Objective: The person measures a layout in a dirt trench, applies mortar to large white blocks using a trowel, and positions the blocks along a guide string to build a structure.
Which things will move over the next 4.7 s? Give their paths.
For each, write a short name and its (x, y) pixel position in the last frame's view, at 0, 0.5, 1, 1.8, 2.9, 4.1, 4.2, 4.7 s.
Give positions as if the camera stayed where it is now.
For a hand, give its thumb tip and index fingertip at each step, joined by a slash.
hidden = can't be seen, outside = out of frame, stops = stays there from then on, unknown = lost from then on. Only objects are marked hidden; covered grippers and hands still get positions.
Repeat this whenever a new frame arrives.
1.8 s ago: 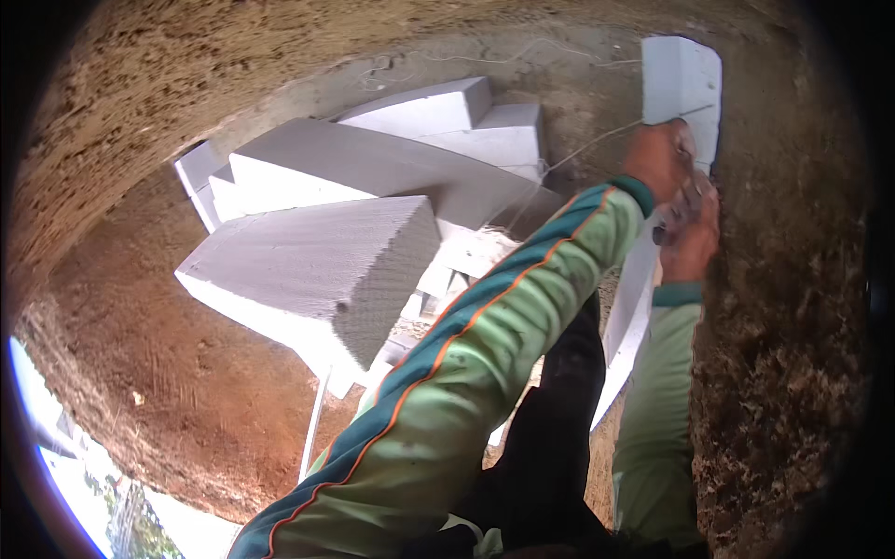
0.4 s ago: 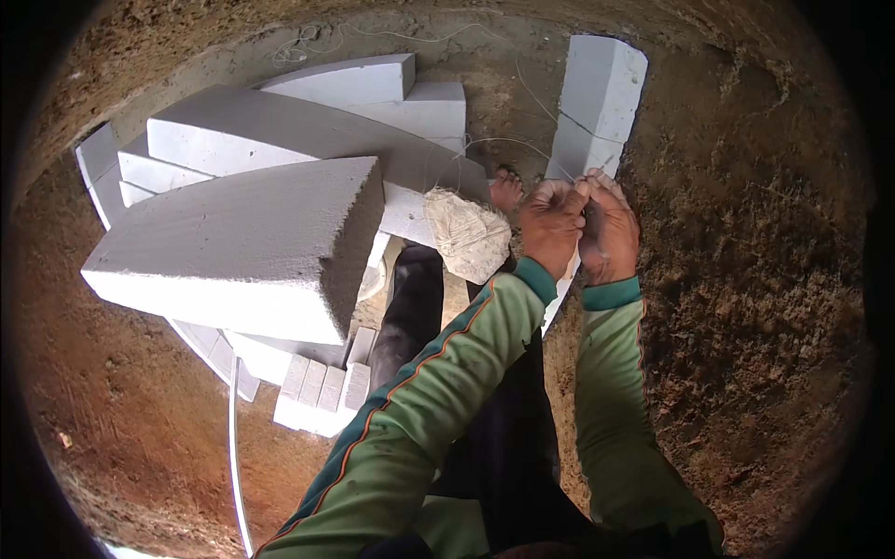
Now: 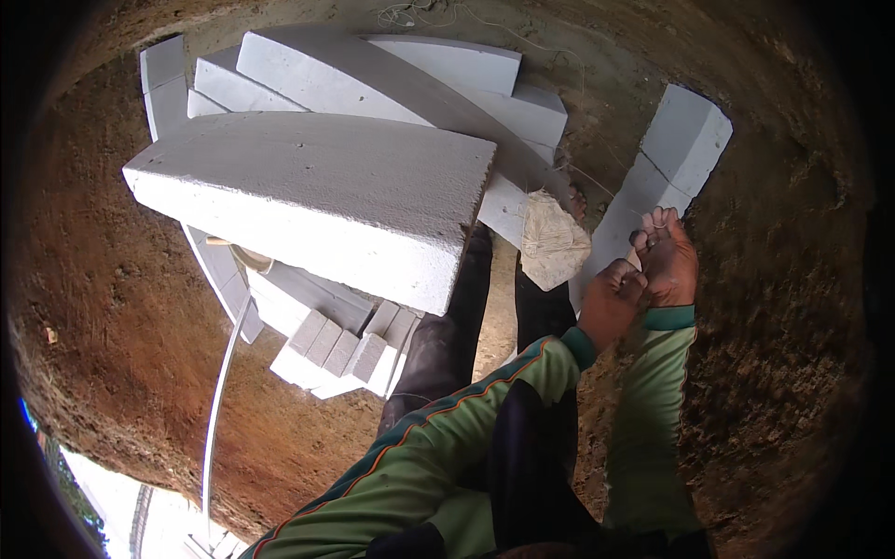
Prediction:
wooden-handled hatchet: hidden (536, 276) hidden hidden hidden (651, 229) (650, 225) (446, 451)
long steel nail: (521, 197) (172, 227) (206, 127) (221, 129) (394, 425) hidden hidden hidden
steel nail tied to string: hidden hidden hidden hidden (516, 427) (391, 452) (386, 451) (379, 509)
thin white guide string: (590, 179) (496, 22) (496, 22) hidden (535, 367) (435, 375) (431, 377) (393, 485)
left hand: (639, 281)/(640, 286) (172, 271)/(188, 246) (196, 169)/(208, 159) (213, 172)/(212, 175) (354, 415)/(337, 427) (366, 436)/(379, 433) (362, 436)/(375, 432) (349, 489)/(364, 490)
right hand: (676, 213)/(663, 209) (611, 96)/(609, 89) (438, 25)/(432, 16) (415, 22)/(416, 19) (509, 439)/(520, 420) (629, 250)/(643, 243) (635, 249)/(646, 244) (418, 480)/(414, 462)

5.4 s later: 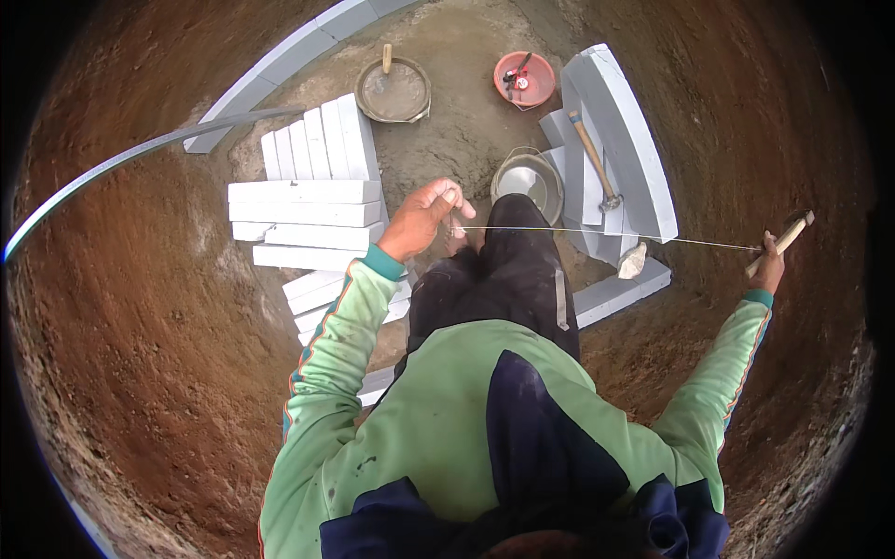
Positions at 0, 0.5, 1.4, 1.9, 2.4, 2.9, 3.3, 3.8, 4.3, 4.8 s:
wooden-handled hatchet: (785, 239) (753, 129) (672, 49) outside outside outside outside stops
steel nail tied to string: (453, 224) (404, 87) outside outside outside hidden hidden hidden hidden hidden
thin white guide string: (601, 232) (574, 155) outside outside (545, 12) (556, 15) stops
left hand: (455, 195)/(461, 207) (422, 85)/(425, 83) outside outside outside outside outside outside outside outside
right hand: (767, 231)/(768, 234) (740, 148)/(751, 147) (672, 59)/(680, 60) outside outside outside outside stops

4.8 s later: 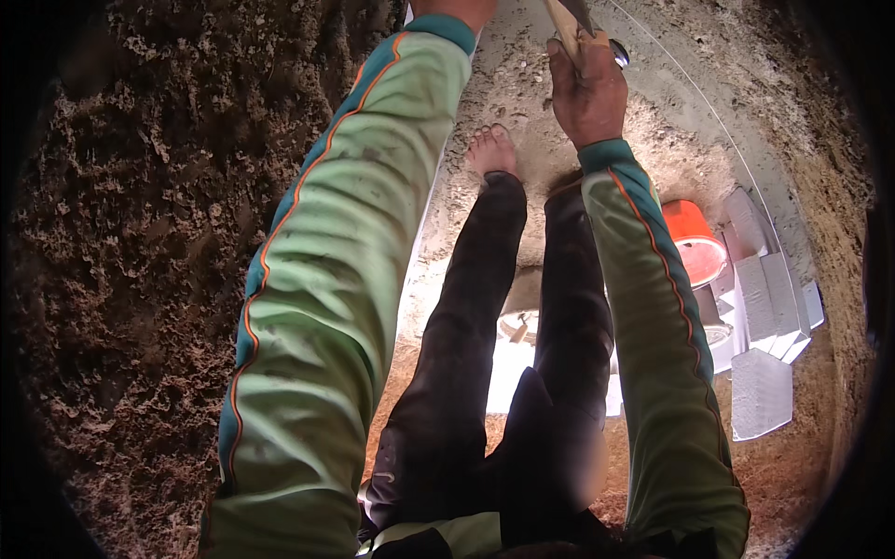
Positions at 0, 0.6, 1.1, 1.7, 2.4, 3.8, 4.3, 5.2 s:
wooden-handled hatchet: (566, 21) (570, 44) (585, 85) (646, 65) (761, 257) hidden (550, 404) (647, 410)
thin white guide string: (713, 112) (710, 115) (715, 134) (746, 178) (803, 329) hidden hidden hidden
left hand: outside outside outside outside (544, 264)/(561, 245) (753, 399)/(756, 379) (785, 377)/(785, 370) (687, 463)/(680, 459)
right hand: (547, 47)/(569, 33) (543, 87)/(562, 77) (560, 106)/(588, 97) (637, 94)/(656, 87) (744, 279)/(758, 269) (498, 380)/(487, 374) (558, 412)/(548, 404) (641, 417)/(638, 417)

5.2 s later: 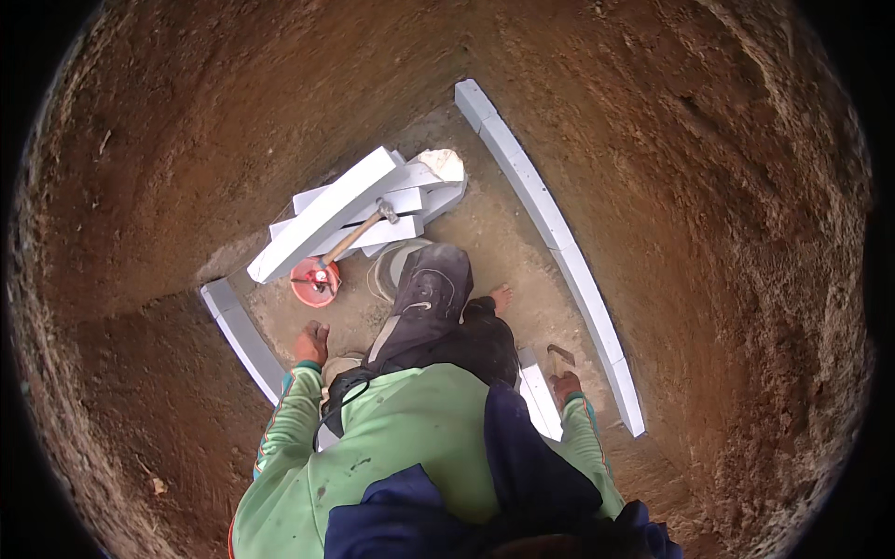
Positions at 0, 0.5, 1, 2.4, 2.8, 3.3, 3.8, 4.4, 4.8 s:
wooden-handled hatchet: (558, 362) (498, 235) (437, 219) (440, 182) stops
thin white guide string: hidden hidden hidden (397, 167) (384, 144) (387, 152) (426, 129) (411, 146) (411, 152)
left hand: (331, 319)/(328, 326) (381, 289)/(383, 302) (429, 278)/(428, 288) (504, 220)/(495, 224) (458, 236)/(458, 243) (379, 160)/(366, 163) (364, 159)/(358, 167) (372, 163)/(364, 166) (372, 163)/(364, 166)
right hand: (554, 374)/(560, 378) (510, 255)/(513, 238) (451, 222)/(444, 208) (428, 168)/(425, 164) (441, 98)/(438, 98) (489, 89)/(489, 87) (494, 93)/(499, 92) (499, 91)/(505, 92) (502, 95)/(506, 95)

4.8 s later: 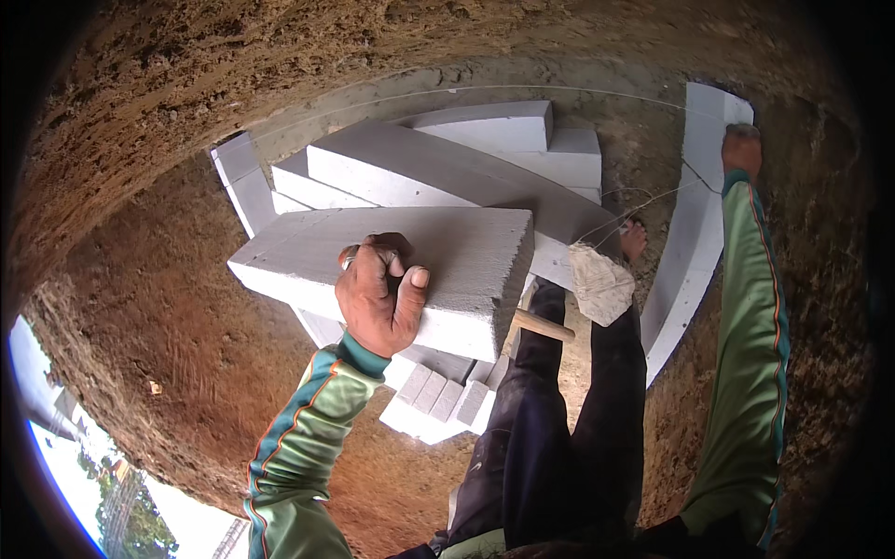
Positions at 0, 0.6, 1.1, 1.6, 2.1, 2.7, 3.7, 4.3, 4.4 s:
long steel nail: hidden hidden hidden hidden hidden (727, 138) (688, 135) (705, 152) (709, 145)
thin white guide string: (531, 87) (501, 83) (517, 82) (547, 86) (569, 85) (728, 173) (695, 183) (682, 207) (690, 208)
left hand: (415, 270)/(395, 268) (403, 266)/(407, 258) (404, 264)/(407, 260) (389, 266)/(396, 257) (382, 261)/(394, 253) (737, 164)/(730, 158) (690, 171)/(698, 159) (712, 185)/(715, 186) (715, 181)/(719, 183)
right hand: (727, 124)/(731, 128) (730, 121)/(736, 121) (729, 122)/(735, 119) (719, 119)/(730, 123) (726, 122)/(731, 125) (733, 185)/(742, 184) (723, 193)/(716, 185) (721, 207)/(711, 194) (735, 211)/(727, 195)

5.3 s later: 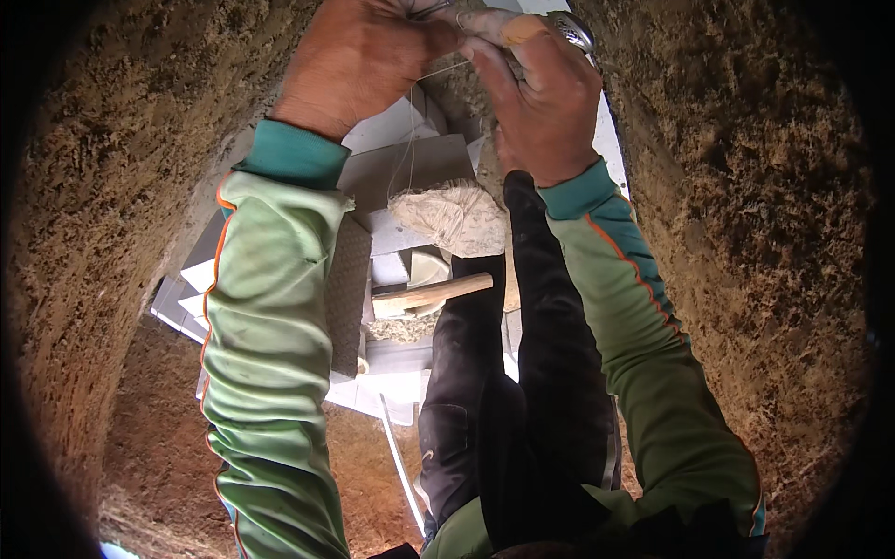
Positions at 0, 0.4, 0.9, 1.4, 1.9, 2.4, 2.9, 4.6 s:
thin white guide string: (445, 68) (443, 68) (434, 74) (453, 30) (459, 29) (467, 20) (471, 78) (420, 100)
left hand: (451, 33)/(442, 41) (442, 27)/(445, 38) (450, 23)/(452, 31) (451, 31)/(454, 39) (454, 37)/(447, 46) (442, 26)/(436, 32) outside outside
right hand: (480, 39)/(476, 17) (490, 35)/(492, 22) (476, 39)/(484, 27) (497, 35)/(505, 18) (483, 42)/(487, 29) (506, 23)/(497, 27) (514, 14)/(503, 16) (476, 324)/(476, 313)

